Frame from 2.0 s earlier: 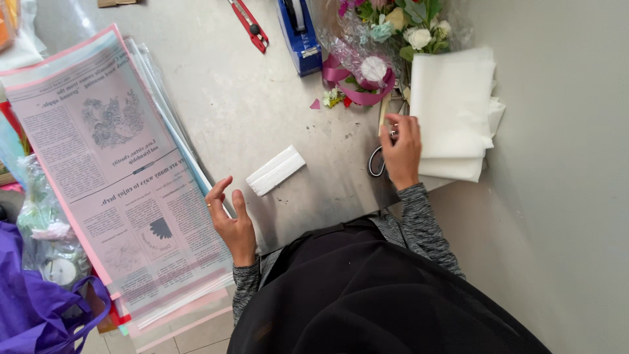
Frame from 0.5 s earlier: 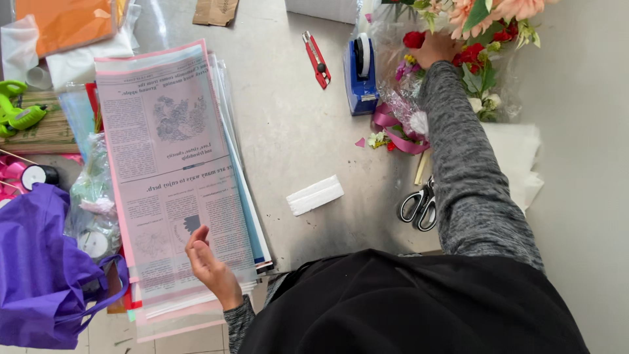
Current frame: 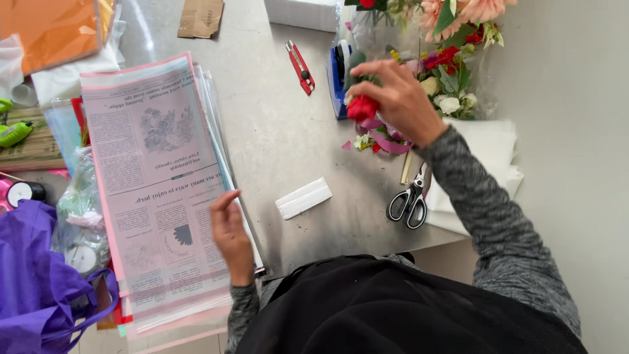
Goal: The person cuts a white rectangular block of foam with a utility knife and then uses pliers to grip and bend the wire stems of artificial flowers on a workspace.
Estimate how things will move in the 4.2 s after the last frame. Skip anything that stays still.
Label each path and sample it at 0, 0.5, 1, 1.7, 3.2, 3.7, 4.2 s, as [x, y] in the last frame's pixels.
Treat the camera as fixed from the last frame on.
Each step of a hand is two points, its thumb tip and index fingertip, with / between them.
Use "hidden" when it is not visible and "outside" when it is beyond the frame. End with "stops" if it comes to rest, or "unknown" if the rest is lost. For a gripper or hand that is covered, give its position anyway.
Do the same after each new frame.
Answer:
red rose with leaves: [362, 100] [344, 138] [335, 142] [333, 178] [261, 147] stops
left hand: [234, 210]/[237, 198] [308, 208]/[312, 204] [305, 201]/[309, 198] [303, 219]/[311, 209] [210, 227]/[199, 214] [216, 220]/[207, 208] [209, 226]/[201, 214]
right hand: [359, 104]/[352, 95] [318, 146]/[320, 126] [342, 158]/[338, 145] [317, 210]/[307, 204] outside/[420, 29] unknown

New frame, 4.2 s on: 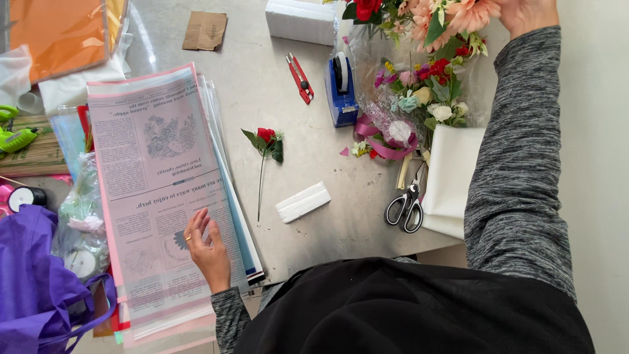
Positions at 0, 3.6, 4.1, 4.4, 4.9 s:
left hand: [214, 227]/[206, 215] outside outside outside outside
right hand: outside/[355, 6] outside outside outside outside

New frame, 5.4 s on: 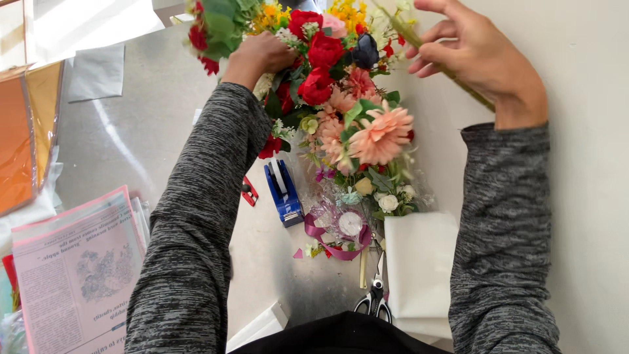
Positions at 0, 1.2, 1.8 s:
dark blue rose with olive stem: [418, 41] [409, 18] [363, 17]
dark blue rose with dark green branched stem: [366, 51] [403, 8] [325, 5]
left hand: [289, 55]/[277, 63] [275, 55]/[290, 31] [273, 31]/[246, 41]
right hand: [419, 54]/[415, 10] [379, 25]/[391, 13] [325, 32]/[330, 20]

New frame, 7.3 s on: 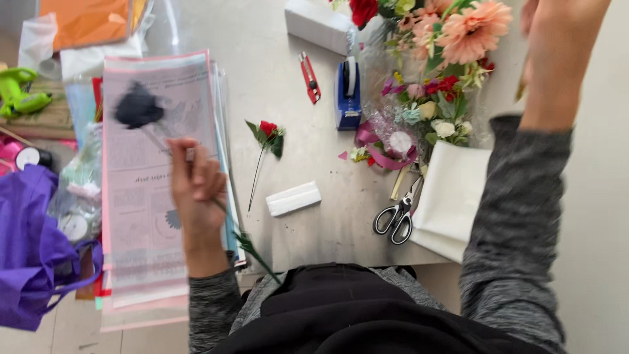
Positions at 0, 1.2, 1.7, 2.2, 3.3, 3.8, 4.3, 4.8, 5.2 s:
dark blue rose with olive stem: [524, 79] [289, 150] stops
dark blue rose with dark green branched stem: [201, 182] [258, 197] [296, 201] [279, 204] [291, 179] [274, 181] [274, 178] [287, 185] [291, 187]
cream-handled pliers: [405, 178] [405, 178] [405, 178] [405, 178] [409, 173] [424, 172] [395, 206] [330, 189] [316, 194]
left hand: [173, 151]/[194, 148] [256, 209]/[270, 192] [263, 197]/[310, 184] [236, 195]/[269, 171] [276, 206]/[295, 205] [266, 209]/[269, 200] [264, 202]/[269, 195] [273, 207]/[276, 198] [276, 205]/[282, 199]
right hand: outside/[524, 34] [368, 198]/[365, 193] [320, 231]/[320, 222] [282, 244]/[278, 248] [390, 180]/[433, 169] [423, 171]/[426, 168] [401, 201]/[380, 183] [315, 199]/[315, 177] [302, 204]/[306, 186]

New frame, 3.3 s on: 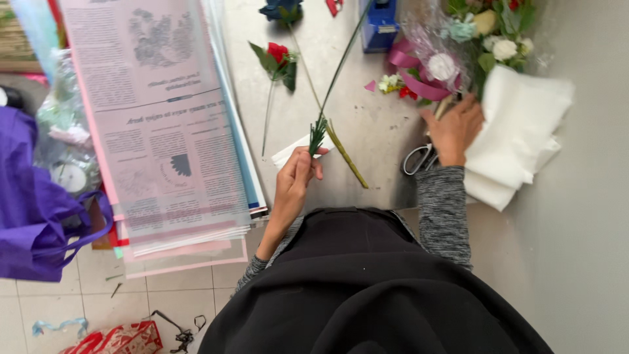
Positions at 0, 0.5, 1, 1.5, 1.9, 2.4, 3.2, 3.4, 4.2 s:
dark blue rose with dark green branched stem: [320, 123] [300, 127] [302, 124] [319, 132] [321, 133] [330, 130] [320, 125] [316, 125] [306, 125]
cream-handled pliers: [444, 104] [466, 102] [442, 148] [376, 134] [356, 141] [356, 141] [337, 142] [334, 142] [324, 141]
left hand: [306, 157]/[327, 154] [294, 163]/[295, 151] [292, 154]/[297, 145] [305, 160]/[307, 149] [305, 157]/[310, 149] [316, 152]/[326, 149] [310, 150]/[318, 149] [307, 150]/[314, 150] [304, 148]/[309, 152]
right hand: [422, 114]/[475, 98] [466, 102]/[467, 97] [453, 143]/[424, 121] [358, 149]/[356, 120] [341, 154]/[344, 132] [347, 147]/[350, 127] [334, 149]/[339, 129] [330, 154]/[339, 131] [318, 149]/[329, 129]

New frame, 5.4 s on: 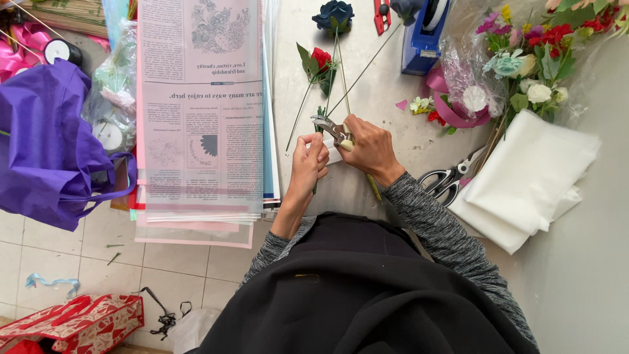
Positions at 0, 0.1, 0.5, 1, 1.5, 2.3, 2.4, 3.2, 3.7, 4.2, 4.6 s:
dark blue rose with dark green branched stem: [321, 118] [318, 120] [271, 107] [328, 124] [310, 117] [293, 109] [290, 106] [332, 116] [333, 117] [348, 124] [384, 131]
cream-handled pliers: [339, 135] [340, 135] [360, 117] [370, 113] [351, 150] [365, 191] [363, 192] [360, 144] [361, 141] [362, 150] [389, 160]
left hand: [318, 138]/[320, 143] [314, 137]/[317, 141] [266, 130]/[283, 130] [321, 145]/[337, 148] [310, 132]/[324, 135] [288, 127]/[306, 123] [286, 125]/[304, 120] [322, 131]/[334, 154] [322, 132]/[330, 153] [341, 143]/[343, 161] [376, 147]/[374, 163]
right hand: [339, 146]/[348, 134] [340, 145]/[349, 138] [343, 132]/[343, 122] [357, 131]/[344, 102] [332, 159]/[326, 127] [365, 201]/[337, 189] [366, 219]/[336, 193] [355, 164]/[368, 123] [357, 160]/[369, 126] [358, 168]/[369, 142] [383, 173]/[399, 159]

